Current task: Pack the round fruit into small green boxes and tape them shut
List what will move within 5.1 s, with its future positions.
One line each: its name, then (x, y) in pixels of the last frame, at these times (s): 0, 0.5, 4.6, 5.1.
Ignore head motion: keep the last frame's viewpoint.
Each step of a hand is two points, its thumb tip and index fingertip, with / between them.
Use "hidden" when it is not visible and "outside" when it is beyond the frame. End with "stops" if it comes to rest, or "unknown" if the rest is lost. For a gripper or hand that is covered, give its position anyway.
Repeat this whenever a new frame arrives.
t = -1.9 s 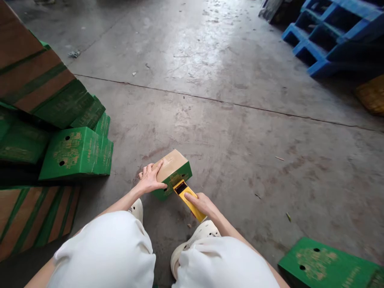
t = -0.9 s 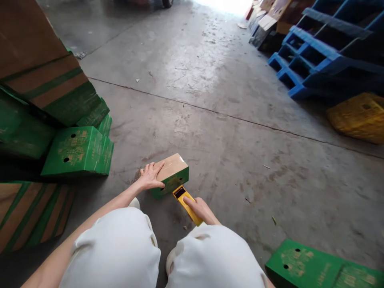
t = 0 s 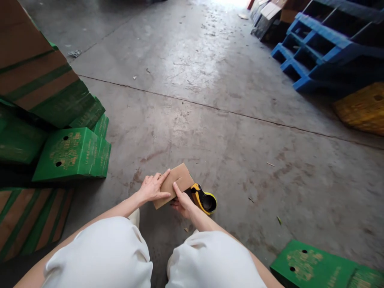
closed green box with brown bottom: (173, 185) (174, 195) hidden hidden
green fruit box with slanted flap: hidden hidden outside (281, 199)
left hand: (170, 194)/(168, 171) (165, 183)/(164, 180) (271, 190)/(259, 192) (212, 179)/(208, 178)
right hand: (173, 181)/(169, 189) (179, 197)/(177, 197) unknown

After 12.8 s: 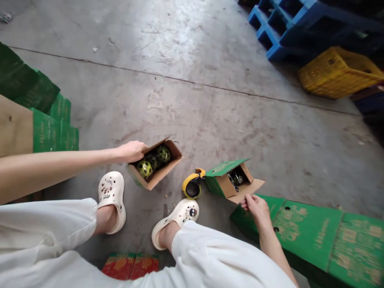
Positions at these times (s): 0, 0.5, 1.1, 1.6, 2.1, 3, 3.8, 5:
yellow tape dispenser: (193, 184) (193, 184) (193, 184) (200, 190) (203, 217) (157, 268) (148, 243) outside
green fruit box with slanted flap: (232, 180) (266, 230) stops
open green box of round fruit: (154, 162) (160, 183) (159, 178) stops
left hand: (139, 155)/(145, 156) (149, 169)/(158, 169) (197, 196)/(204, 178) (192, 192)/(195, 184) (197, 221)/(200, 207) (141, 273)/(161, 248) (141, 243)/(149, 207) outside/(157, 274)
right hand: (244, 196)/(243, 199) (247, 196)/(246, 196) (226, 185)/(229, 183) (232, 196)/(239, 186) (238, 208)/(243, 194) (194, 244)/(194, 247) (133, 263)/(143, 251) outside/(143, 238)

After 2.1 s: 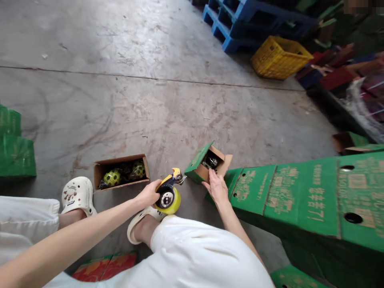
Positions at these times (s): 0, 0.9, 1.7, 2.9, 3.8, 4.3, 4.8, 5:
yellow tape dispenser: (169, 194) (103, 240) (91, 218) (47, 264) (50, 217) (100, 182) (92, 181) (94, 181)
left hand: (162, 198)/(167, 187) (85, 246)/(109, 222) (86, 221)/(101, 191) outside/(80, 233) (9, 215)/(36, 208) (53, 179)/(66, 185) (45, 177)/(72, 178) (48, 167)/(68, 174)
right hand: (205, 181)/(208, 167) (128, 204)/(129, 207) (55, 229)/(85, 227) outside/(79, 212) outside/(62, 186) (84, 201)/(104, 164) (68, 206)/(97, 165) (69, 207)/(100, 163)

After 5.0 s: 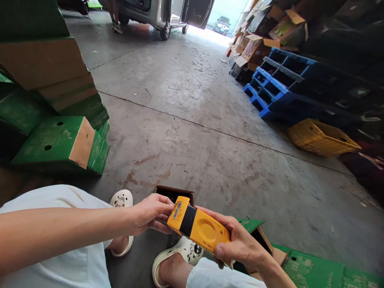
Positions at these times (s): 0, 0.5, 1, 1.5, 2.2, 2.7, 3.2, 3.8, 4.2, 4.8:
yellow tape dispenser: (199, 227) (212, 225) (210, 229) (213, 230) (214, 231) (210, 233) (206, 232) (205, 238) (203, 241) (189, 208)
left hand: (184, 208)/(175, 210) (174, 191)/(167, 192) (174, 185)/(168, 190) (173, 200)/(169, 187) (174, 195)/(171, 190) (173, 192)/(170, 183) (171, 191)/(171, 177) (171, 195)/(169, 191) (168, 213)/(167, 210) (170, 194)/(171, 198)
right hand: (212, 252)/(193, 208) (226, 245)/(206, 208) (220, 249)/(202, 209) (225, 250)/(206, 210) (228, 253)/(206, 211) (222, 256)/(201, 213) (214, 250)/(199, 213) (212, 259)/(198, 219) (209, 262)/(197, 221) (189, 215)/(192, 195)

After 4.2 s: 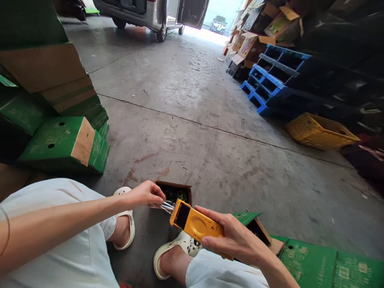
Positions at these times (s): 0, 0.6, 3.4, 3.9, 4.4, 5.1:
yellow tape dispenser: (197, 224) (185, 196) (195, 203) (195, 199) (202, 198) (201, 207)
left hand: (165, 202)/(165, 200) (166, 185)/(168, 189) unknown
right hand: (202, 240)/(192, 208) (184, 202)/(188, 185) (195, 214)/(191, 202) (196, 203)/(193, 189) (200, 198)/(198, 184) (193, 198)/(193, 206)

